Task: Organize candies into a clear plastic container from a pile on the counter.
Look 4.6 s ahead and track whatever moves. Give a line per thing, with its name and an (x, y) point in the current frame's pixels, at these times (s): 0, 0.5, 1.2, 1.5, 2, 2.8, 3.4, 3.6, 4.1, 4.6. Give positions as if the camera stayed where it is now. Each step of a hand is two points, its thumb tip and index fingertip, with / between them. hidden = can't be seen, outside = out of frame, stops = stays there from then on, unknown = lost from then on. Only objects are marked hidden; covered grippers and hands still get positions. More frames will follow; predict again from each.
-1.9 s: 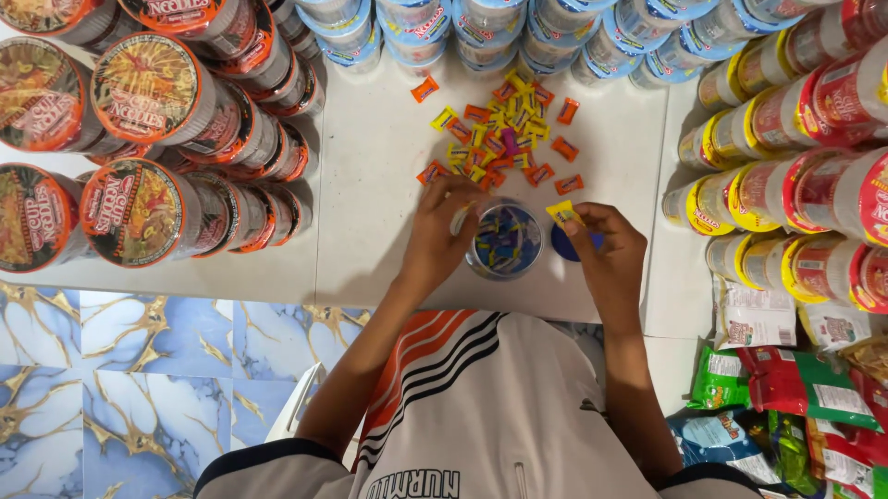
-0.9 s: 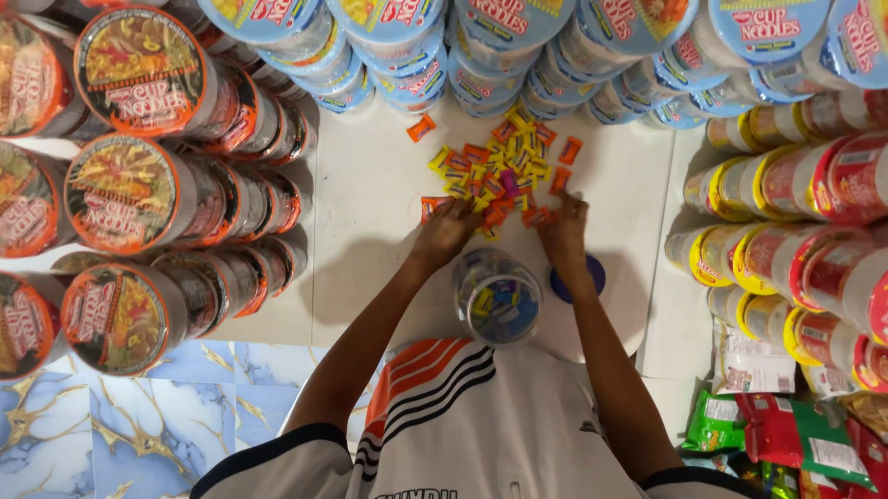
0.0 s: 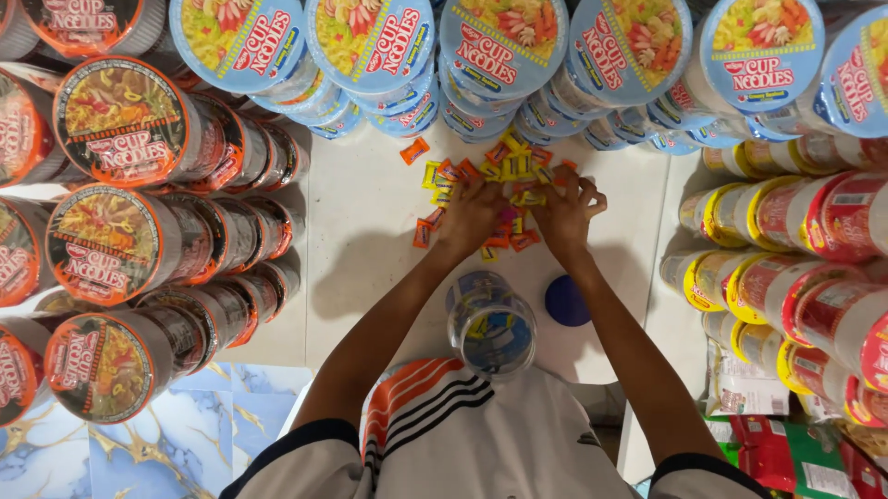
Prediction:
purple wrapped candy: (506, 216) (500, 312) (491, 384) (491, 384) hidden hidden hidden hidden hidden hidden
orange wrapped candy: (415, 150) (415, 150) (415, 150) (415, 150) (415, 150) (411, 151) (427, 191) (432, 202) (425, 251) (451, 335)
orange wrapped candy: hidden hidden hidden hidden hidden hidden (527, 250) (533, 280) (511, 387) hidden
left hand: (496, 217)/(505, 197) (497, 322)/(492, 303) (462, 391)/(466, 383) (445, 375)/(448, 367) (433, 261)/(434, 247) (412, 171)/(401, 153) (422, 211)/(419, 199) (426, 228)/(424, 218) (414, 285)/(415, 275) (438, 394)/(436, 382)
right hand: (534, 208)/(539, 192) (555, 259)/(567, 252) (508, 408)/(520, 389) (526, 382)/(537, 358) (519, 243)/(522, 210) (502, 227)/(501, 203) (522, 260)/(527, 248) (532, 287)/(535, 269) (512, 395)/(525, 382) (514, 409)/(518, 402)

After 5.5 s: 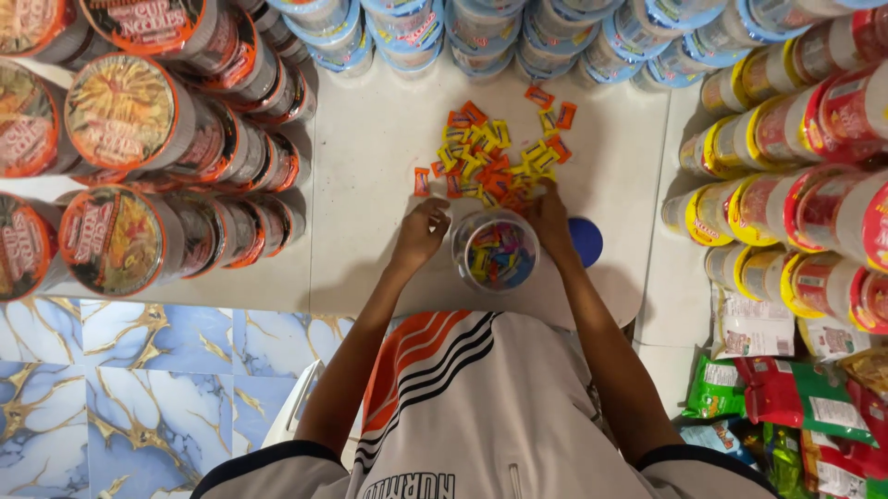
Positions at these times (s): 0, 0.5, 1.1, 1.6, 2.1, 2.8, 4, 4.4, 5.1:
orange wrapped candy: (538, 96) (538, 96) (520, 114) (521, 146) (567, 209) (542, 283) hidden hidden hidden
left hand: (445, 218)/(445, 202) (446, 154)/(451, 143) (464, 113)/(476, 101) (464, 120)/(471, 111) (458, 186)/(450, 180) (465, 320)/(467, 314) (437, 168)/(440, 153) (454, 142)/(460, 124) (470, 151)/(465, 140)
right hand: (527, 207)/(535, 178) (527, 148)/(520, 133) (525, 118)/(518, 102) (519, 146)/(523, 128) (563, 214)/(570, 203) (537, 318)/(548, 306) (544, 185)/(541, 169) (507, 142)/(509, 122) (530, 169)/(538, 153)

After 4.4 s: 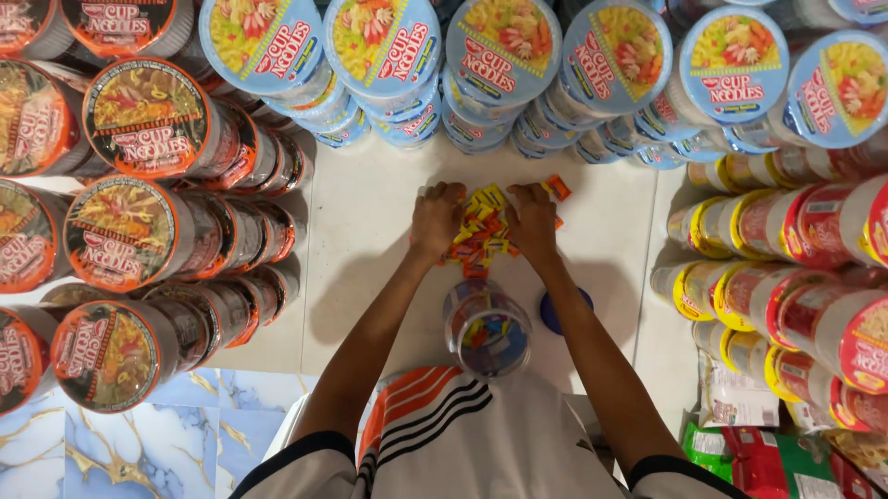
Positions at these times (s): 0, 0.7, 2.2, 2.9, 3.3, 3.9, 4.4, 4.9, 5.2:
yellow wrapped candy: hidden (532, 220) (534, 409) hidden hidden hidden hidden hidden hidden
orange wrapped candy: (556, 187) (556, 187) (556, 187) (556, 187) (556, 187) (567, 195) (548, 214) (471, 265) (455, 316)
orange wrapped candy: (560, 224) (560, 224) (560, 224) (560, 224) (567, 233) (535, 259) (549, 269) (560, 287) (525, 368)
left hand: (456, 207)/(462, 190) (471, 213)/(467, 203) (465, 384)/(458, 362) (443, 292)/(444, 281) (475, 251)/(481, 238) (549, 208)/(566, 190) (551, 211)/(551, 208) (477, 284)/(474, 269) (455, 364)/(449, 343)
right hand: (507, 206)/(510, 188) (529, 230)/(537, 215) (530, 419)/(538, 405) (567, 299)/(575, 280) (571, 247)/(576, 228) (541, 267)/(542, 253) (549, 274)/(559, 262) (559, 296)/(558, 285) (523, 393)/(534, 375)

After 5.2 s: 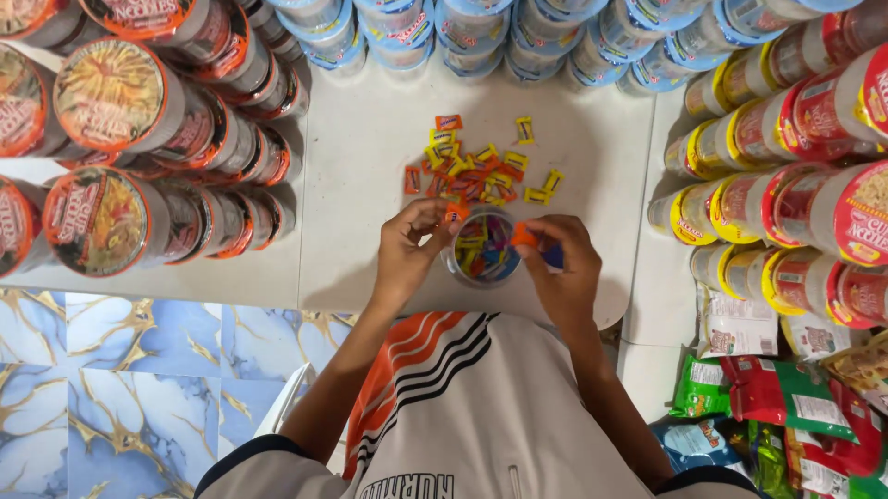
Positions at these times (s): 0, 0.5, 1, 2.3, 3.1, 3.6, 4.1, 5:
orange wrapped candy: (455, 215) (486, 261) hidden hidden hidden hidden hidden hidden
orange wrapped candy: (412, 179) (412, 179) (412, 179) hidden (490, 247) hidden hidden hidden
orange wrapped candy: (448, 122) (448, 122) (448, 122) (531, 145) (580, 212) (531, 255) hidden hidden
left hand: (456, 226)/(450, 206) (480, 274)/(468, 252) (439, 215)/(441, 202) (417, 161)/(399, 159) (479, 261)/(468, 236) (447, 250)/(446, 242) (442, 203)/(441, 198) (447, 188)/(440, 171)
right hand: (520, 241)/(531, 223) (508, 261)/(518, 234) (533, 213)/(525, 210) (524, 137)/(524, 121) (576, 223)/(570, 202) (524, 272)/(551, 244) (543, 201)/(546, 186) (491, 177)/(492, 160)

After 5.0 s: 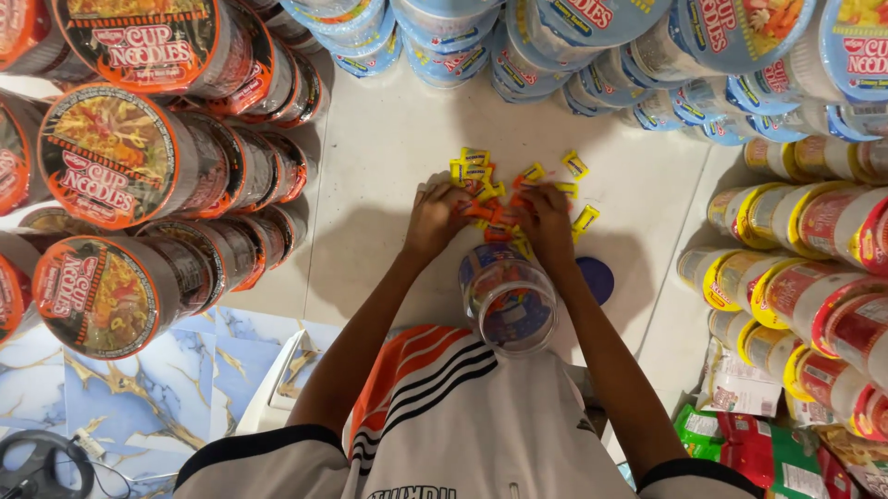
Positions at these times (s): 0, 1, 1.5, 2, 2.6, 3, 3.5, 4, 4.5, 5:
orange wrapped candy: (473, 209) (485, 296) hidden hidden hidden hidden hidden hidden hidden hidden
orange wrapped candy: (519, 202) (585, 276) (580, 354) hidden hidden hidden hidden hidden hidden hidden
orange wrapped candy: hidden hidden hidden hidden hidden (528, 190) (536, 192) (541, 215) (585, 256) (585, 321)
left hand: (472, 219)/(467, 201) (491, 313)/(479, 293) (497, 357)/(501, 342) (481, 323)/(485, 312) (460, 237)/(463, 227) (485, 232)/(497, 211) (514, 202)/(536, 184) (502, 196)/(503, 182) (480, 242)/(473, 236) (498, 349)/(498, 340)
right hand: (519, 212)/(523, 195) (583, 283)/(587, 269) (571, 358)/(587, 345) (526, 360)/(541, 347) (568, 234)/(587, 210) (518, 222)/(526, 202) (533, 215)/(538, 186) (542, 231)/(551, 216) (583, 268)/(590, 260) (582, 337)/(591, 329)

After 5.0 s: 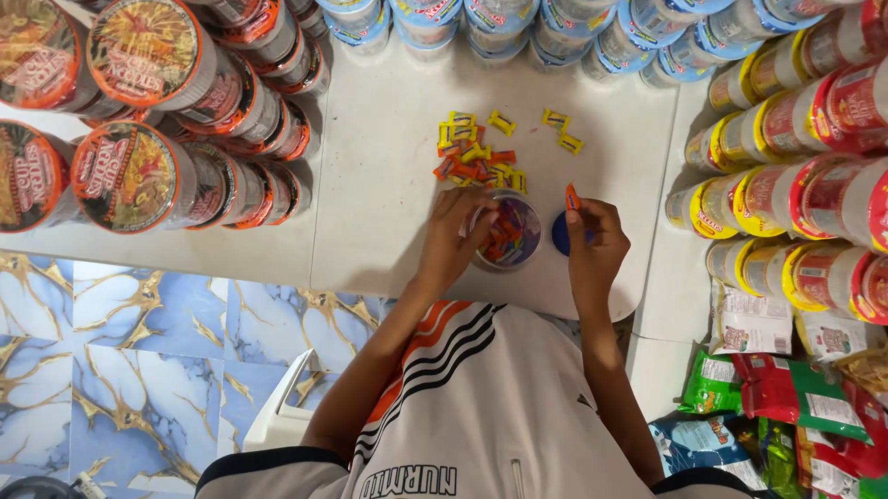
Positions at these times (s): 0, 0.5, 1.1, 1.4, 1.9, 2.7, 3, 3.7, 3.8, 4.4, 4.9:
orange wrapped candy: (572, 198) (503, 247) hidden hidden hidden hidden hidden hidden hidden hidden hidden
orange wrapped candy: hidden hidden hidden hidden hidden (461, 128) (469, 128) (503, 225) hidden hidden hidden
orange wrapped candy: hidden hidden hidden hidden hidden (529, 151) (559, 180) (551, 215) (546, 217) hidden hidden
left hand: (493, 218)/(491, 205) (480, 216)/(483, 204) (439, 191)/(447, 180) (453, 181)/(468, 165) (458, 128)/(460, 109) (460, 142)/(459, 122) (466, 145)/(461, 121) (500, 230)/(503, 207) (497, 231)/(501, 208) (467, 158)/(471, 148) (450, 125)/(451, 105)
right hand: (570, 211)/(578, 203) (516, 259)/(524, 240) (534, 215)/(532, 202) (523, 186)/(509, 177) (511, 114)/(505, 100) (526, 159)/(533, 145) (559, 185)/(555, 176) (550, 223)/(551, 209) (541, 228)/(547, 212) (527, 197)/(539, 175) (507, 116)/(500, 105)

